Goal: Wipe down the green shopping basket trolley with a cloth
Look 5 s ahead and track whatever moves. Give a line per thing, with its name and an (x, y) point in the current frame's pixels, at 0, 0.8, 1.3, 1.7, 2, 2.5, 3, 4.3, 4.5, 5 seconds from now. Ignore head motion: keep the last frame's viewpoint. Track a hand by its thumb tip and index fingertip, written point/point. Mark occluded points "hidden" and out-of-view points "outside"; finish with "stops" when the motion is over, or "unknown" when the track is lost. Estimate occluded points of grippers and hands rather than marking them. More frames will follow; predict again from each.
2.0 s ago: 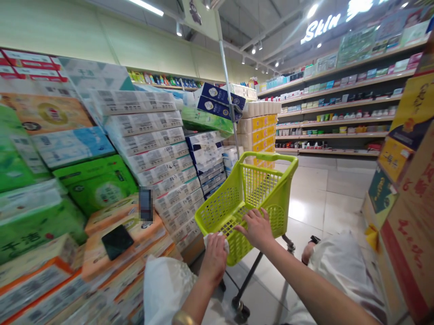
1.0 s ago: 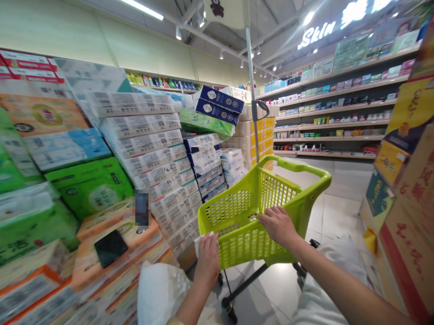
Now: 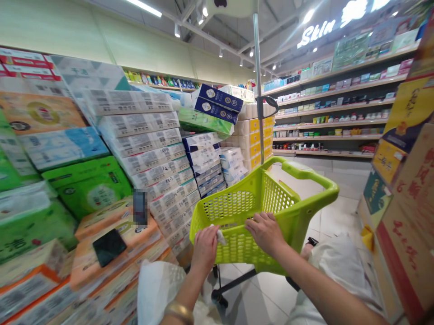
green shopping basket trolley: (259, 220) (255, 218) (255, 219) (256, 219) (256, 218) (256, 218) (255, 218) (251, 217) (248, 218) (245, 217)
small white cloth: (218, 236) (207, 232) (206, 236) (226, 230) (206, 236) (213, 235) (233, 230) (242, 224) (240, 224) (239, 221)
left hand: (214, 235)/(221, 226) (201, 237)/(207, 224) (205, 246)/(213, 231) (226, 242)/(233, 227) (205, 245)/(209, 232) (210, 246)/(215, 230) (231, 244)/(239, 227) (240, 239)/(248, 221) (237, 233)/(243, 218) (239, 229)/(244, 216)
right hand: (247, 225)/(249, 227) (248, 223)/(248, 224) (248, 225)/(249, 225) (249, 225)/(249, 226) (248, 225)/(250, 228) (248, 226)/(250, 228) (248, 227)/(246, 221) (291, 206)/(300, 206) (288, 208)/(297, 208) (276, 211)/(287, 211)

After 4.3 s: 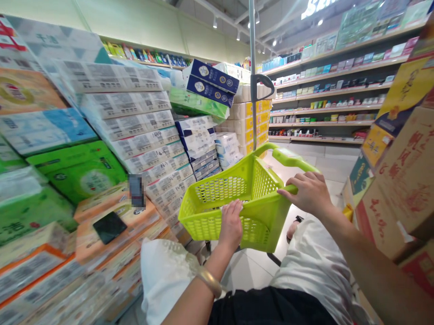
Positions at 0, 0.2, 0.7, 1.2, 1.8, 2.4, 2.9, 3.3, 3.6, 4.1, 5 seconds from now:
green shopping basket trolley: (243, 199) (240, 199) (237, 199) stops
small white cloth: (235, 205) (232, 205) (232, 202) (240, 204) (228, 211) (230, 214) (248, 209) (212, 218) (244, 222) (231, 224) (246, 213)
left hand: (233, 218)/(241, 202) (230, 213)/(236, 200) (232, 209)/(236, 198) (237, 213)/(243, 200) (226, 221)/(233, 205) (229, 223)/(234, 215) (244, 219)/(251, 213) (212, 226)/(215, 221) (238, 232)/(244, 229) (226, 231)/(232, 226) (239, 221)/(247, 217)
right hand: (280, 187)/(288, 187) (277, 189)/(285, 189) (266, 192)/(277, 192) (267, 194)/(278, 194) (266, 197)/(277, 197) (263, 199)/(276, 197) (262, 199)/(274, 198) (260, 200)/(272, 200) stops

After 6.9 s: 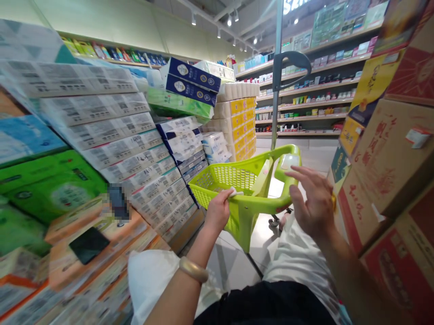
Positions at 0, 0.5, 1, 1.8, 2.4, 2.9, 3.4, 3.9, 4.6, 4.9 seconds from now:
green shopping basket trolley: (244, 187) (237, 185) (230, 188) (223, 190) (223, 190) (229, 191) (233, 192) (230, 189) (229, 188) (224, 189)
small white cloth: (233, 192) (248, 196) (247, 199) (249, 202) (236, 210) (199, 200) (215, 191) (228, 186) (226, 186) (219, 188)
left hand: (227, 200)/(236, 192) (236, 209)/(247, 194) (240, 216)/(248, 199) (250, 214)/(252, 206) (232, 221)/(237, 211) (200, 215)/(200, 197) (230, 209)/(229, 189) (231, 206)/(235, 187) (225, 200)/(230, 186) (223, 205)/(224, 188)
right hand: (284, 189)/(277, 178) (262, 186)/(256, 179) (258, 188)/(251, 189) (271, 164)/(260, 161) (264, 162)/(258, 166) (252, 172)/(252, 172) (246, 184)/(250, 190) (237, 190)/(239, 191) (248, 193)/(246, 197) (239, 199)/(236, 200)

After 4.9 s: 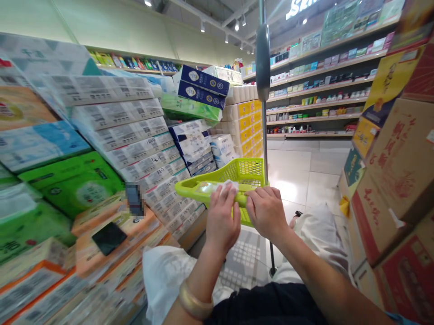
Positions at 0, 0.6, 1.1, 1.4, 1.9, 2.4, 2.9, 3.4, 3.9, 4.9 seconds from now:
green shopping basket trolley: (234, 188) (234, 189) (234, 189) (235, 190) (236, 191) (236, 189) (236, 188) (235, 188) (241, 190) (250, 187)
small white cloth: (229, 187) (233, 189) (230, 190) (209, 183) (211, 184) (220, 187) (250, 194) (242, 195) (225, 198) (245, 202)
left hand: (233, 203)/(234, 187) (233, 205)/(237, 190) (229, 207)/(233, 191) (209, 195)/(214, 183) (210, 196)/(214, 184) (221, 203)/(225, 187) (252, 220)/(256, 198) (237, 213)/(245, 196) (224, 211)/(231, 197) (238, 201)/(242, 181)
right hand: (249, 198)/(246, 199) (249, 201)/(245, 201) (247, 203)/(244, 201) (248, 202)/(244, 202) (251, 203)/(247, 202) (253, 203)/(248, 201) (269, 205)/(267, 187) (265, 180)/(255, 188) (254, 196)/(245, 190) (247, 215)/(247, 206)

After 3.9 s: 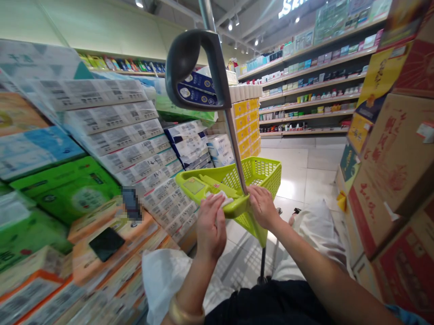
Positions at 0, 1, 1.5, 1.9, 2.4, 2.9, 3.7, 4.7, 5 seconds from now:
green shopping basket trolley: (237, 190) (246, 186) (245, 186) (243, 187) (241, 189) (242, 188) (239, 194) (216, 204) (213, 208)
small white cloth: (222, 199) (242, 202) (249, 190) (237, 179) (244, 174) (238, 181) (221, 143) (124, 48) (157, 23)
left hand: (221, 211)/(228, 198) (235, 201)/(238, 181) (235, 189)/(237, 168) (234, 190)/(232, 165) (236, 192)/(231, 166) (236, 198)/(233, 168) (225, 170)/(211, 134) (181, 123)/(163, 92) (168, 97)/(160, 78)
right hand: (251, 195)/(243, 189) (245, 215)/(245, 205) (247, 194)/(249, 188) (241, 167)/(237, 173) (242, 178)/(246, 175) (238, 183)/(242, 182) (227, 129)/(224, 124) (152, 118)/(112, 114) (156, 33)/(119, 34)

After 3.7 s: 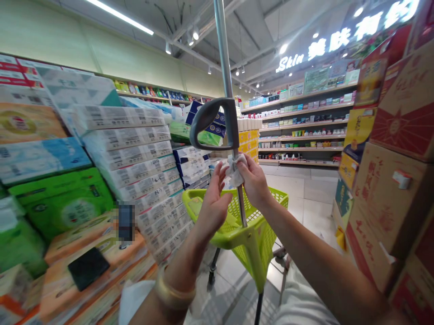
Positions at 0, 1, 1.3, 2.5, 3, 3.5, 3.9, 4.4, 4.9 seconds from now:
green shopping basket trolley: (244, 222) (234, 229) (233, 232) (235, 232) (237, 227) (236, 223) (235, 220) (233, 223) (231, 224)
small white cloth: (231, 172) (187, 116) (209, 104) (226, 174) (218, 206) (231, 226) (227, 226) (217, 227) (217, 232)
left hand: (232, 197)/(223, 164) (209, 160)/(200, 139) (204, 142)/(199, 129) (190, 141)/(192, 134) (192, 168)/(188, 163) (225, 227)/(228, 206) (219, 231)/(223, 210) (213, 235)/(214, 215) (212, 235)/(210, 218)
right hand: (237, 162)/(235, 157) (192, 157)/(169, 154) (207, 109)/(184, 108) (219, 161)/(215, 166) (217, 196)/(210, 198) (237, 230)/(227, 226) (233, 231)/(224, 222) (219, 234)/(214, 220) (223, 241)/(214, 233)

